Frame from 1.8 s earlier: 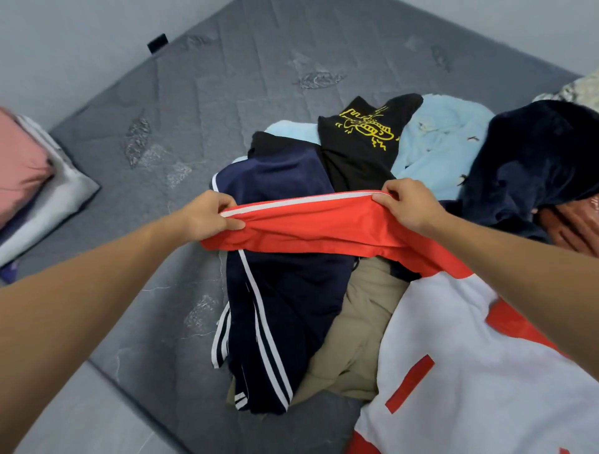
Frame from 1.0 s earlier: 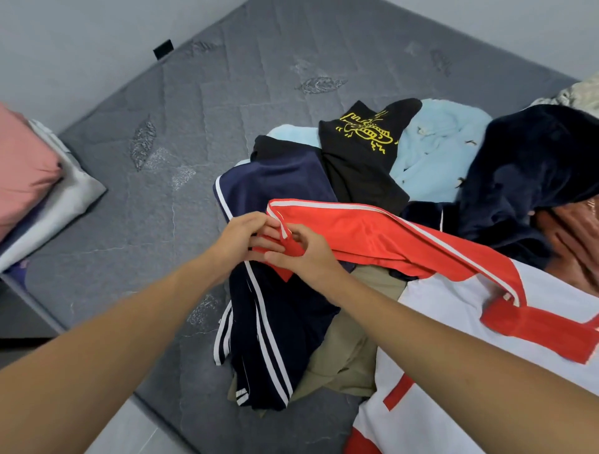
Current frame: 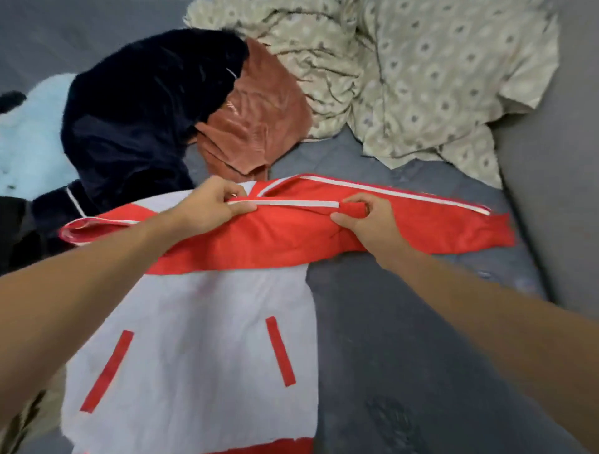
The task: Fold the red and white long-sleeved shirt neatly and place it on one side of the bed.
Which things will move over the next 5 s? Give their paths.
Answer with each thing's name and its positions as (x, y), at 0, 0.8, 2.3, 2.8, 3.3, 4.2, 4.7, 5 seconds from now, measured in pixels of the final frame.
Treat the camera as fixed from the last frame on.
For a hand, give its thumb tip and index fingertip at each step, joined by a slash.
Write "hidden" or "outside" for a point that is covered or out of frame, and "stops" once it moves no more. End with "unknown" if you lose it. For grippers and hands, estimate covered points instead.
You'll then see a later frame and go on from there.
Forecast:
red and white long-sleeved shirt: (206, 300) (354, 253) (270, 267) (273, 269) (272, 284) (233, 325) (245, 332) (256, 340)
left hand: (254, 207)/(245, 216) (431, 202)/(418, 204) (264, 200)/(261, 196) (261, 210)/(266, 200) (260, 276)/(251, 246) outside (182, 438)/(201, 440) (220, 441)/outside
right hand: (332, 219)/(341, 208) (491, 224)/(496, 213) (304, 208)/(323, 214) (329, 188)/(323, 183) (297, 269)/(290, 245) (225, 421)/(243, 404) (285, 421)/(281, 441) (311, 428)/(303, 419)

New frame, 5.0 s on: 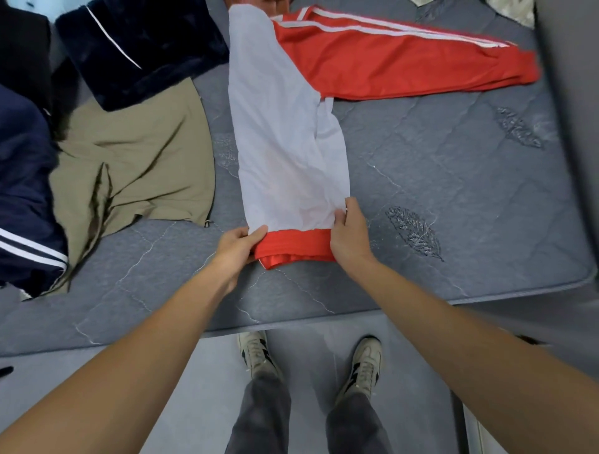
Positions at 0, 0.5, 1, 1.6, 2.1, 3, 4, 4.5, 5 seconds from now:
red and white long-sleeved shirt: (295, 131) (298, 154) (309, 132) (347, 99) (358, 93) (373, 92) (312, 102) (320, 108) (312, 116)
left hand: (266, 227)/(265, 237) (261, 254)/(243, 257) (330, 180)/(310, 148) (450, 95)/(441, 65) (476, 90)/(474, 58) (494, 91)/(484, 70) (358, 79)/(342, 75) (417, 59)/(390, 66) (381, 71)/(391, 72)
right hand: (342, 212)/(334, 209) (345, 248)/(348, 234) (371, 173)/(379, 146) (488, 62)/(496, 33) (492, 61)/(500, 52) (510, 51)/(517, 42) (419, 85)/(412, 60) (425, 39)/(418, 28) (417, 50)/(403, 16)

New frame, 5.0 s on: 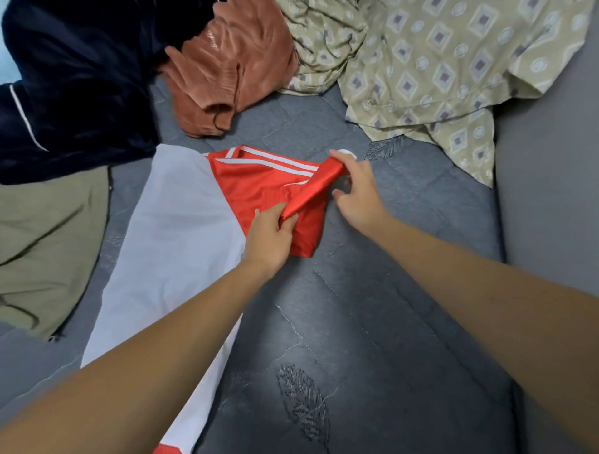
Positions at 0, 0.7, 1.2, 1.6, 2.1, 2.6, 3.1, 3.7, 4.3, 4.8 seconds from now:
red and white long-sleeved shirt: (192, 253) (163, 294) (152, 302) (120, 335) (111, 369) (128, 361) (124, 376) (128, 342) (141, 316) (120, 274)
left hand: (291, 214)/(292, 224) (147, 252)/(148, 216) (105, 386)/(92, 344) (78, 435)/(73, 388) outside outside/(127, 445) outside (102, 414)/(98, 399) (93, 411)/(126, 380) (102, 266)/(101, 250)
right hand: (341, 198)/(331, 162) (168, 223)/(163, 198) (189, 374)/(202, 336) (151, 448)/(159, 412) outside/(164, 451) outside/(168, 438) outside (196, 419)/(187, 392) (212, 424)/(187, 377) (197, 278)/(220, 258)

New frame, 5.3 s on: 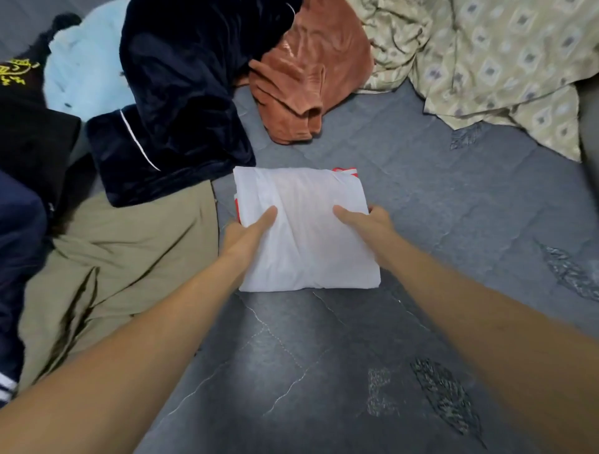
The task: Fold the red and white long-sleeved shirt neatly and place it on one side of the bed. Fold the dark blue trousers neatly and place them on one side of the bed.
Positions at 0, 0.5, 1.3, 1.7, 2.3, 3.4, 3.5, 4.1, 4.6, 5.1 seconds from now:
red and white long-sleeved shirt: (304, 229) (264, 219) outside outside outside outside stops
dark blue trousers with white stripes: (17, 262) (17, 262) (17, 262) (17, 262) (17, 262) (17, 262) (17, 262) (17, 262) (17, 262) outside
left hand: (274, 208)/(259, 222) (171, 198)/(177, 210) outside outside outside outside outside outside outside outside
right hand: (334, 209)/(354, 212) (260, 205)/(272, 190) outside outside outside outside outside outside outside outside

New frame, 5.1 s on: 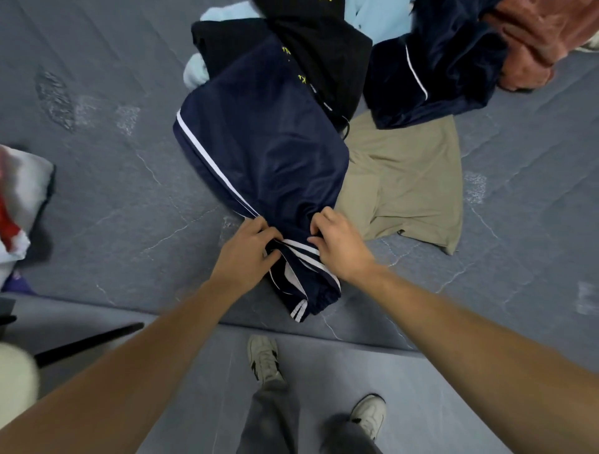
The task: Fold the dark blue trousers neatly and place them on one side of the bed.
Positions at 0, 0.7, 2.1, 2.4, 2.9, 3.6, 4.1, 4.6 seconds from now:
dark blue trousers with white stripes: (267, 154) (369, 203) (397, 217) (396, 216) (420, 233) hidden hidden hidden
left hand: (278, 250)/(279, 237) (444, 282)/(453, 257) (440, 342)/(456, 332) (446, 343)/(478, 334) (472, 334)/(491, 325) unknown
right hand: (313, 238)/(318, 236) (499, 275)/(505, 263) (503, 330)/(516, 315) (510, 340)/(522, 315) (593, 368)/(579, 340) unknown

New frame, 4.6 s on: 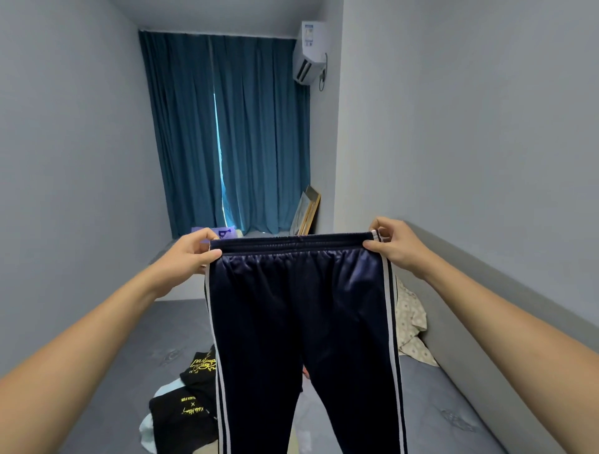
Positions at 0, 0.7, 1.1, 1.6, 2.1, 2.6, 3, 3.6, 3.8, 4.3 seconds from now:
dark blue trousers with white stripes: (304, 356) (286, 355) (274, 359) (261, 352) (259, 340) (319, 317) (373, 314) (358, 318) (336, 329) (311, 383)
left hand: (221, 252)/(218, 254) (268, 250)/(260, 250) (269, 252)/(267, 247) (263, 259)/(256, 244) (270, 264)/(261, 250) (300, 245)/(300, 233) (328, 236)/(331, 233) (323, 256)/(324, 258) (312, 286)/(315, 286) (294, 337)/(294, 340)
right hand: (363, 244)/(373, 242) (305, 245)/(317, 244) (286, 259)/(287, 254) (282, 260)/(283, 251) (272, 254)/(284, 246) (329, 249)/(327, 245) (364, 249)/(358, 250) (355, 265)/(349, 261) (341, 293)/(337, 289) (317, 343)/(316, 345)

